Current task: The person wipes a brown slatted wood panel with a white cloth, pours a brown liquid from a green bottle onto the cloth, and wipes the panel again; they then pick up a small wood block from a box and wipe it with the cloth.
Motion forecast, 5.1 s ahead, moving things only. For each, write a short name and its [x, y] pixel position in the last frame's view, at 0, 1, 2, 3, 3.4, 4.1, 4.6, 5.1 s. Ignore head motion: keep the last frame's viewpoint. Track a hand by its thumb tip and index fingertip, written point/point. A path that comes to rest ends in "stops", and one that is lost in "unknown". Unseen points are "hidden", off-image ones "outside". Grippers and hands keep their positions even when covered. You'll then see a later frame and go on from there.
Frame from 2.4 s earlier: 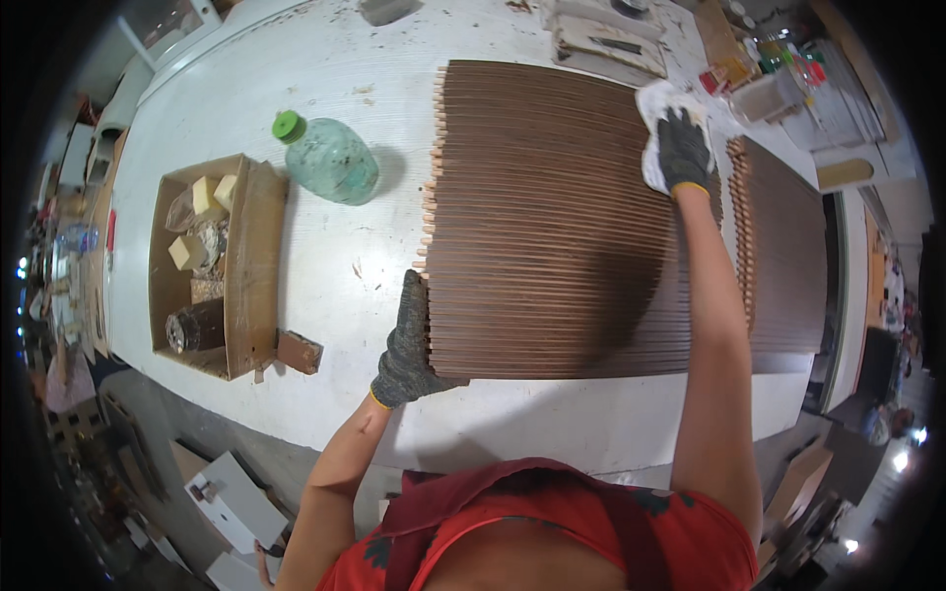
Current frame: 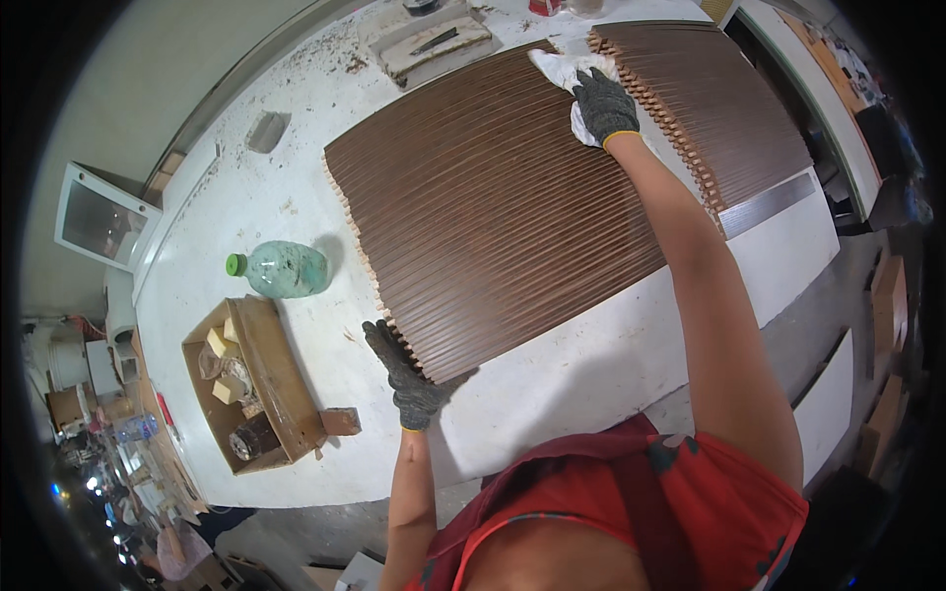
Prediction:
white cloth: [569, 81] [686, 266] [694, 322] stops
left hand: [472, 368]/[372, 332] [465, 365]/[376, 326] [306, 188]/[304, 174] [322, 171]/[316, 158] [340, 167]/[312, 154] [374, 130]/[358, 107] [424, 214]/[403, 181] [423, 206]/[401, 180]
right hand: [577, 93]/[572, 79] [695, 295]/[704, 276] [555, 63]/[554, 45] [569, 68]/[568, 51] [557, 69]/[555, 40] [495, 81]/[493, 47] [536, 145]/[529, 118] [528, 140]/[533, 131]

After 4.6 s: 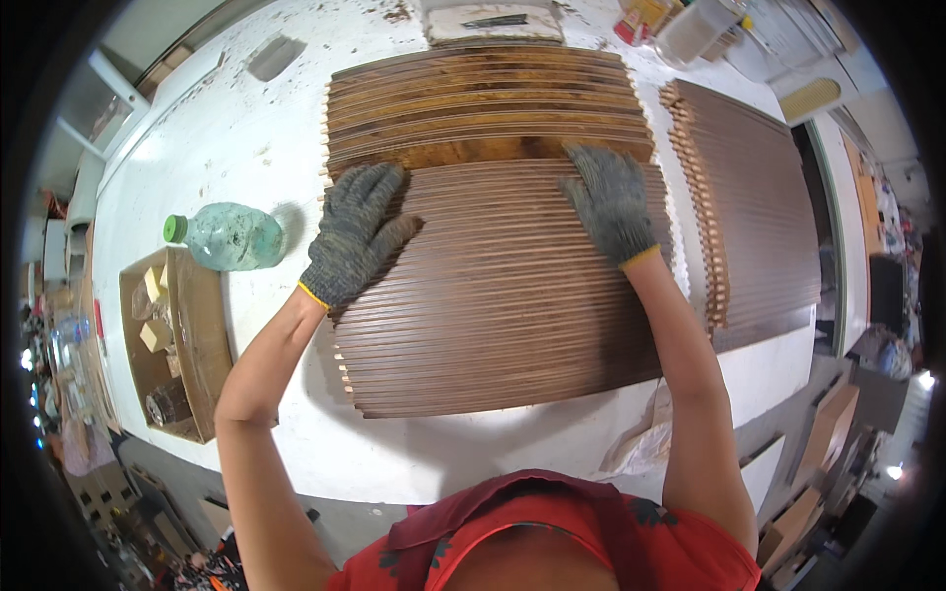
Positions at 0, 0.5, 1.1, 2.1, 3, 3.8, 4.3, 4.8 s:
white cloth: [643, 440] [643, 440] [643, 440] [643, 440] [643, 440] [685, 388] [512, 204] [521, 197]
row of brown wooden slats: [495, 233] [494, 230] [495, 232] [492, 250] [506, 263] [496, 237] [479, 233] [474, 233]
left hand: [408, 221]/[397, 172] [410, 211]/[396, 170] [421, 184]/[398, 129] [362, 333]/[328, 296] [413, 407]/[361, 363] [361, 159]/[324, 128] [365, 155]/[358, 126] [364, 158]/[360, 129]
right hand: [565, 186]/[570, 152] [558, 175]/[566, 165] [522, 187]/[545, 131] [588, 299]/[599, 257] [525, 346]/[546, 293] [718, 380]/[729, 375] [518, 160]/[524, 145] [522, 151]/[539, 140]

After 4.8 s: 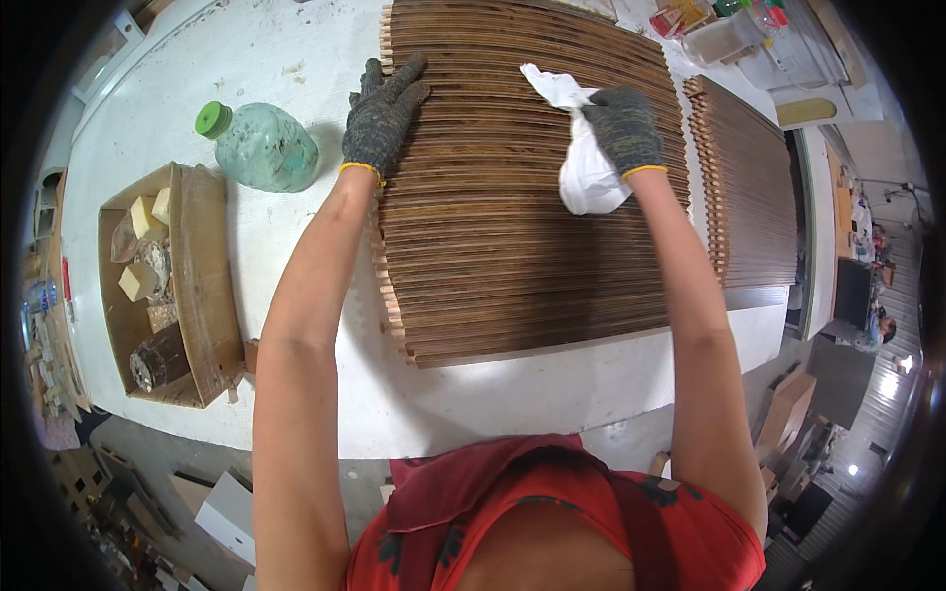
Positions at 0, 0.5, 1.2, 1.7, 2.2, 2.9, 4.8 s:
white cloth: [585, 151] [616, 151] [529, 144] [556, 151] [664, 164] [493, 115] [564, 238]
left hand: [426, 86]/[419, 59] [422, 89]/[414, 60] [430, 86]/[420, 58] [434, 85]/[422, 56] [424, 85]/[417, 57] [402, 103]/[407, 72] [346, 174]/[357, 160]
right hand: [578, 111]/[589, 105] [612, 113]/[620, 107] [502, 100]/[505, 92] [545, 99]/[546, 95] [657, 118]/[657, 114] [422, 171]/[405, 127] [474, 223]/[471, 180]

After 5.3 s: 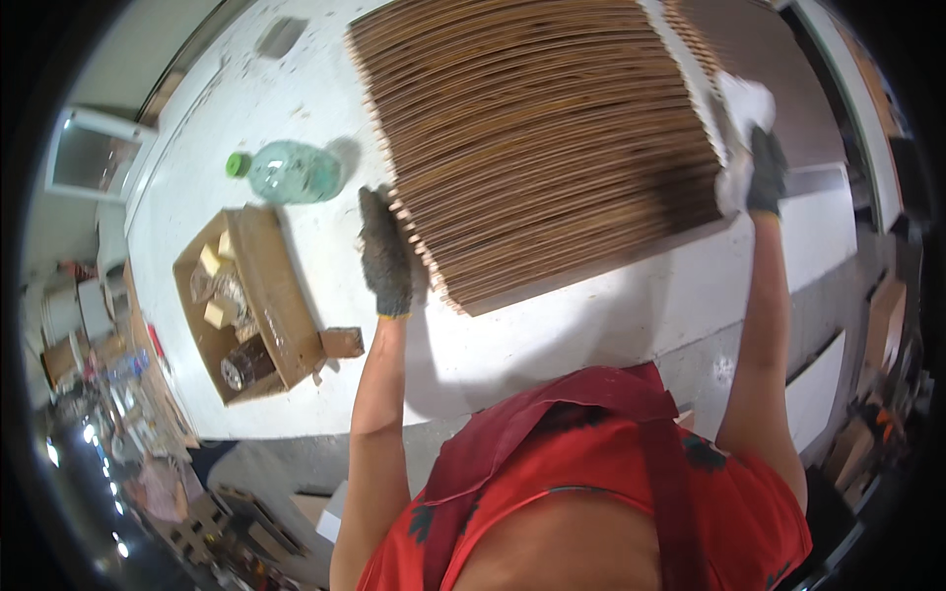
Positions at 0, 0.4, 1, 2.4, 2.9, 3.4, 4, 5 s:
white cloth: [742, 133] [721, 154] [710, 127] [810, 280] stops
row of brown wooden slats: [532, 136] [543, 136] [542, 132] [544, 118] [544, 140] [544, 140] [556, 132] [523, 135]
single brown wooden slat: hidden hidden hidden [602, 271] [600, 271] [590, 252] hidden hidden
left hand: [359, 230]/[365, 193] [395, 196]/[388, 165] [433, 271]/[398, 246] [402, 161]/[368, 141] [459, 328]/[431, 302] [452, 318]/[422, 294] [477, 287]/[424, 242] [415, 9]/[388, 3]
right hand: [744, 133]/[741, 121] [734, 174]/[729, 161] [727, 125]/[721, 121] [772, 234]/[784, 219] [719, 231]/[725, 214] [719, 232]/[729, 207] [734, 191]/[737, 171] outside

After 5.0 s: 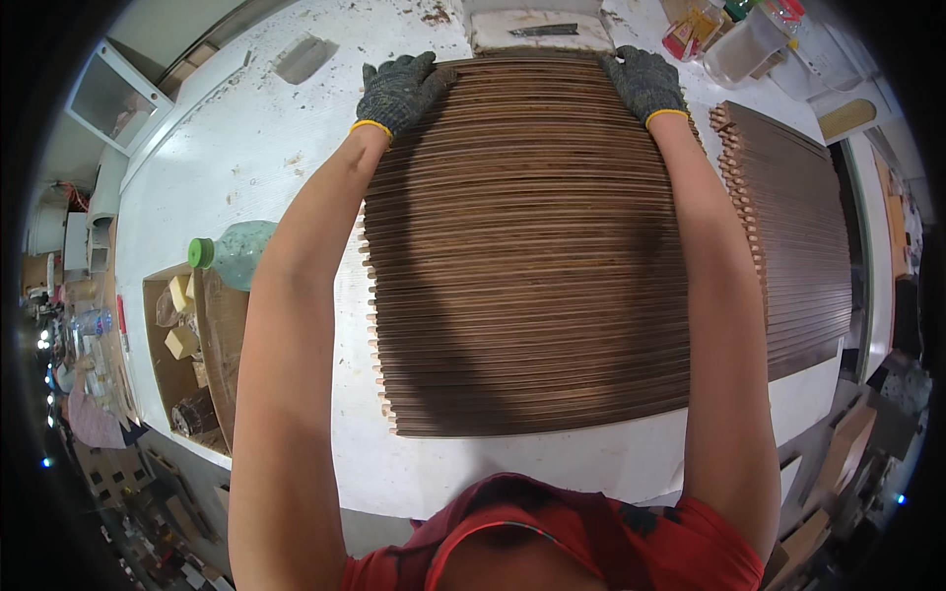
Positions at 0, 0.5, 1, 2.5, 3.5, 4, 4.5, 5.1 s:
row of brown wooden slats: [529, 244] [533, 257] [538, 276] [540, 265] [547, 278] [542, 286] [540, 297] [541, 320]
left hand: [455, 78]/[430, 56] [460, 90]/[435, 91] [457, 101]/[434, 97] [457, 230]/[463, 209] [447, 255]/[430, 196] [465, 335]/[462, 293] [459, 362]/[456, 319] [442, 337]/[421, 280]
right hand: [605, 61]/[623, 56] [612, 82]/[624, 80] [617, 103]/[622, 86] [607, 213]/[618, 196] [595, 307]/[617, 250] [624, 303]/[632, 292] [618, 345]/[631, 312] [603, 362]/[632, 314]

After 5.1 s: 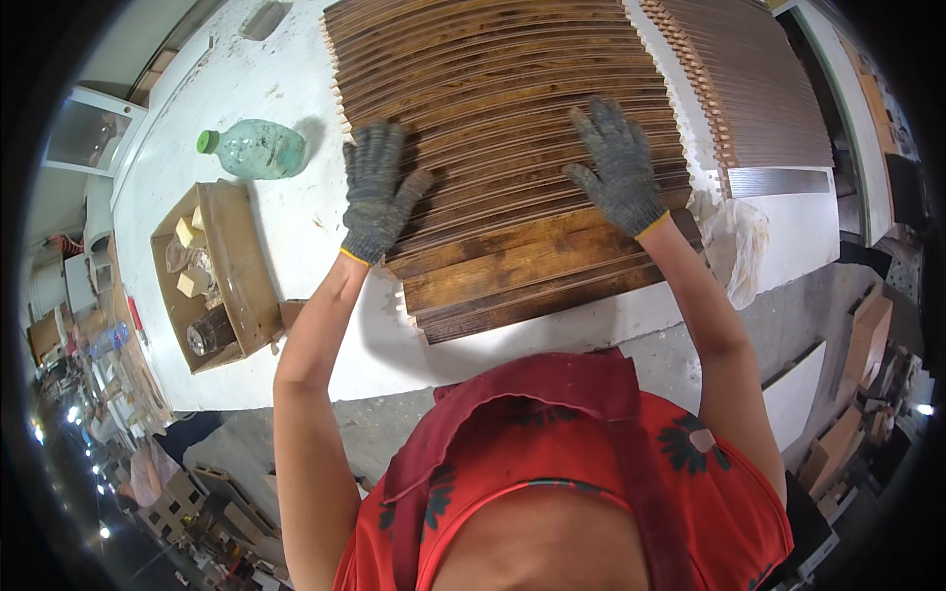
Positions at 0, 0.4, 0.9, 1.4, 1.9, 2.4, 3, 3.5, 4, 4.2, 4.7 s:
row of brown wooden slats: [510, 155] [516, 167] [517, 167] [519, 152] [515, 151] [512, 151] [505, 119] [514, 118] [504, 118] [508, 118] [493, 117]
left hand: [420, 174]/[393, 130] [396, 337]/[382, 312] [397, 337]/[403, 328] [409, 303]/[375, 283] [410, 270]/[373, 251] [398, 250]/[367, 229] [396, 215]/[363, 191] [347, 149]/[341, 132] [348, 145]/[339, 118] [354, 139]/[344, 121] [343, 77]/[329, 58]
right hand: [572, 168]/[581, 115] [673, 290]/[698, 263] [681, 271]/[683, 259] [695, 229]/[684, 212] [679, 192]/[706, 167] [674, 174]/[691, 148] [624, 130]/[638, 92] [686, 75]/[674, 67] [651, 75]/[653, 60] [639, 79]/[653, 56] outside

